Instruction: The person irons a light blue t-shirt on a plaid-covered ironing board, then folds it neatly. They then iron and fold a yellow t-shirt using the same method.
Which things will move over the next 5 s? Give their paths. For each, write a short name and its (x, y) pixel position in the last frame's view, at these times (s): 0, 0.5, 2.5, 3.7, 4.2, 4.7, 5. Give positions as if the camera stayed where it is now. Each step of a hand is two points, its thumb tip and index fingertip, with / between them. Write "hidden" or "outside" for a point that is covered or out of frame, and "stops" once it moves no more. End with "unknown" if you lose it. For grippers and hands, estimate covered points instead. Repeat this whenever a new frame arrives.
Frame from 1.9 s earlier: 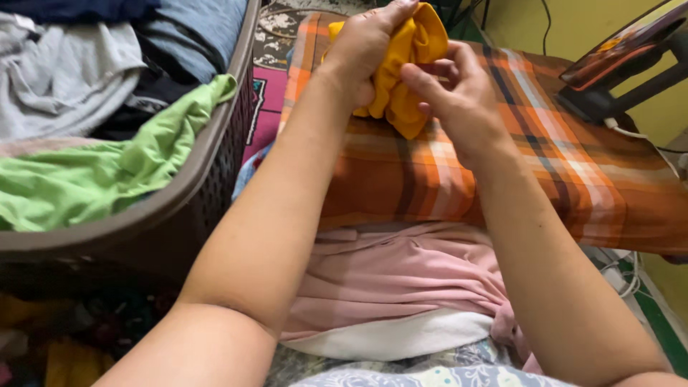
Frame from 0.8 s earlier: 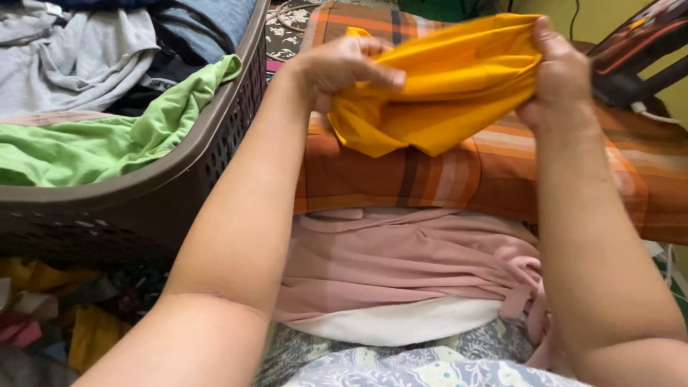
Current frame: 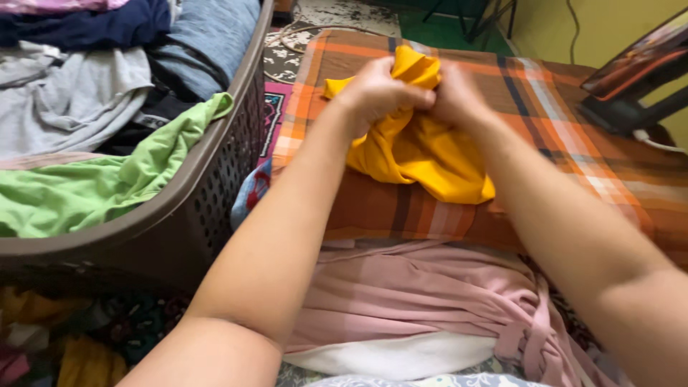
yellow t-shirt: (419, 140) (401, 78) (455, 39) (463, 109) (417, 93) (417, 90) (428, 85)
left hand: (425, 97)/(421, 75) (312, 57)/(319, 52) outside (388, 42)/(414, 46) (328, 24)/(336, 35) (362, 99)/(343, 88) (309, 96)/(306, 88)
right hand: (413, 97)/(420, 76) (473, 67)/(482, 45) (575, 3)/outside (552, 92)/(523, 94) (563, 76)/(532, 87) (480, 93)/(488, 92) (568, 93)/(574, 89)

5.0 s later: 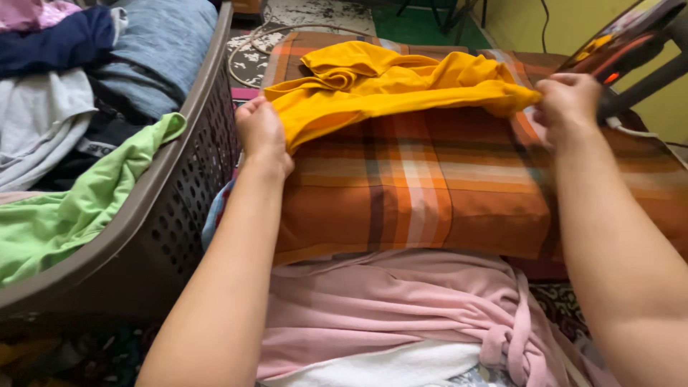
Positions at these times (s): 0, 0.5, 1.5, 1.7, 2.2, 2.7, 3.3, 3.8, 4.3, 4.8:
yellow t-shirt: (396, 86) (398, 104) (415, 124) (411, 126) (408, 101) (404, 79) (421, 104) (374, 133) stops
black and orange electric iron: (621, 62) (621, 62) (621, 62) (621, 62) (621, 62) (621, 62) (621, 62) (621, 62) (556, 61) (413, 116)
left hand: (272, 106)/(269, 97) (296, 97)/(315, 90) (333, 103)/(292, 82) (338, 75)/(306, 73) (309, 9)/(306, 19) (299, 102)/(270, 80) (285, 136)/(262, 106) (360, 130)/(343, 104) (344, 126)/(317, 101) (297, 111)/(276, 85)
right hand: (538, 83)/(544, 79) (508, 135)/(517, 133) (502, 88)/(507, 90) (489, 76)/(488, 68) (492, 47)/(499, 34) (495, 110)/(525, 91) (560, 146)/(587, 143) (647, 70)/(645, 77) (539, 22)/(556, 15) (380, 112)/(403, 72)

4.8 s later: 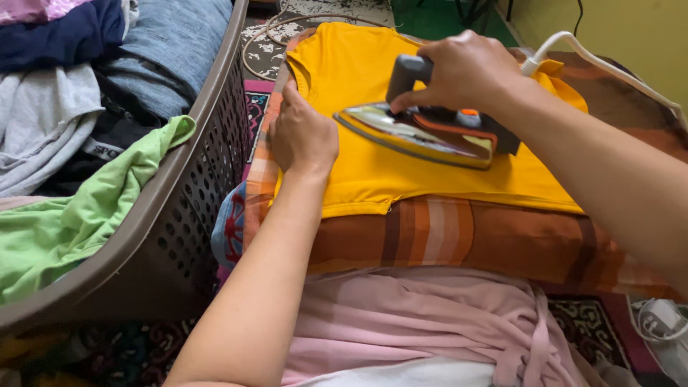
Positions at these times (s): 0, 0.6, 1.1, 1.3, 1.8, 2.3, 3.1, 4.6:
black and orange electric iron: (435, 124) (440, 100) (433, 125) (395, 92) (473, 96) (564, 109) (511, 109) (486, 165)
left hand: (309, 108)/(288, 80) (306, 109)/(276, 80) (307, 96)/(268, 74) (309, 100)/(270, 73) (324, 110)/(324, 104) (324, 113)/(324, 108) (309, 103)/(310, 89) (301, 98)/(294, 81)
right hand: (397, 113)/(424, 69) (402, 87)/(443, 64) (402, 119)/(434, 76) (364, 81)/(402, 48) (443, 74)/(485, 44) (534, 89)/(583, 77) (480, 101)/(518, 65) (447, 150)/(486, 115)

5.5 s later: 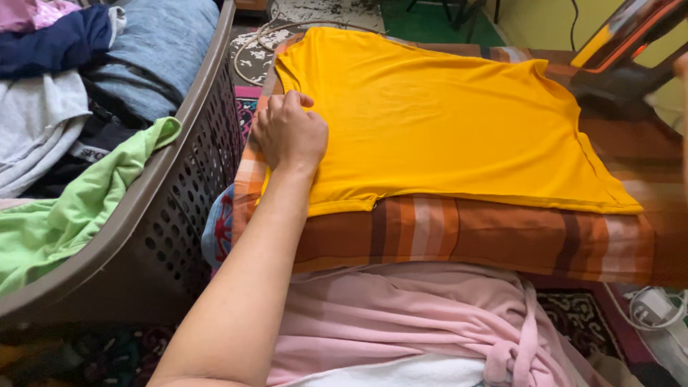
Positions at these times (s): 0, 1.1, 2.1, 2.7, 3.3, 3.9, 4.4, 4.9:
yellow t-shirt: (435, 127) (429, 126) (389, 123) (382, 147) (400, 126) (412, 62) (392, 96) (382, 102)
black and orange electric iron: (629, 54) (609, 63) stops
left hand: (306, 112)/(306, 103) (373, 105)/(371, 100) (353, 100)/(334, 79) (380, 120)/(375, 110) (389, 114)/(385, 98) (410, 14)/(404, 2) (333, 95)/(333, 76) (336, 80)/(354, 77)
right hand: (628, 25)/(634, 38) (557, 115)/(569, 117) (466, 93)/(472, 88) (404, 96)/(393, 85) (417, 68)/(405, 50) (415, 10)/outside (401, 143)/(395, 120) (370, 149)/(371, 133)

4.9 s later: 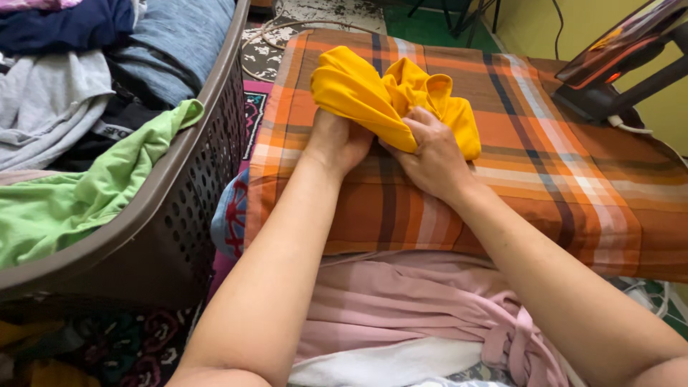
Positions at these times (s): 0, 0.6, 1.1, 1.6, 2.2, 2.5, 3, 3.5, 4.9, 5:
yellow t-shirt: (396, 99) (381, 101) (369, 102) (364, 111) (372, 103) (382, 96) (383, 102) (362, 112) (407, 139) (407, 139)
left hand: (350, 77)/(367, 74) (330, 68)/(362, 66) (317, 59)/(345, 54) (352, 95)/(358, 91) (299, 64)/(276, 47) (338, 80)/(303, 65) (317, 81)/(322, 81) (285, 89)/(326, 107) (249, 105)/(291, 87) (268, 101)/(296, 86)
right hand: (382, 143)/(383, 128) (378, 145)/(392, 113) (390, 155)/(384, 128) (399, 140)/(389, 121) (408, 128)/(414, 113) (416, 76)/(403, 98) (423, 101)/(412, 86) (404, 119)/(392, 109) (567, 106)/(579, 95) (495, 111)/(504, 96)

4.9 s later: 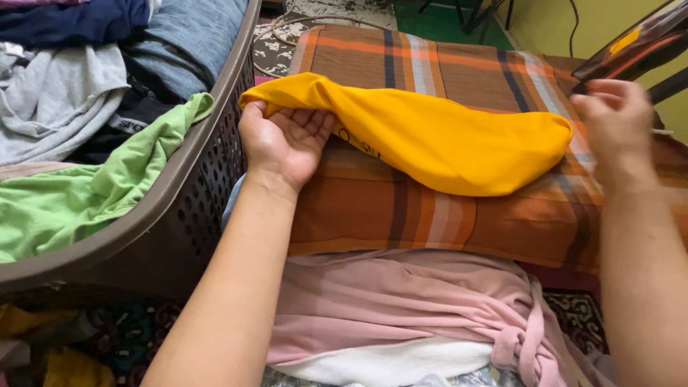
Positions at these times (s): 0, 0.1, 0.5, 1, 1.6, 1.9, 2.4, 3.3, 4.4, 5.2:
yellow t-shirt: (419, 134) (420, 134) (401, 135) (429, 76) (412, 85) (410, 86) (424, 84) (426, 87) (410, 102) (413, 114)
left hand: (263, 98)/(305, 81) (283, 94)/(310, 80) (353, 109)/(354, 119) (333, 21)/(342, 48) (404, 102)/(395, 76) (383, 77)/(381, 71) (387, 77)/(393, 72) (407, 77)/(401, 97) (405, 167)/(395, 152) (362, 148)/(356, 138)
right hand: (583, 103)/(597, 92) (509, 107)/(519, 93) (412, 148)/(426, 103) outside (434, 70)/(439, 67) (442, 56)/(442, 57) (403, 95)/(399, 86) (426, 90)/(405, 84) (413, 160)/(417, 150) (449, 177)/(438, 167)

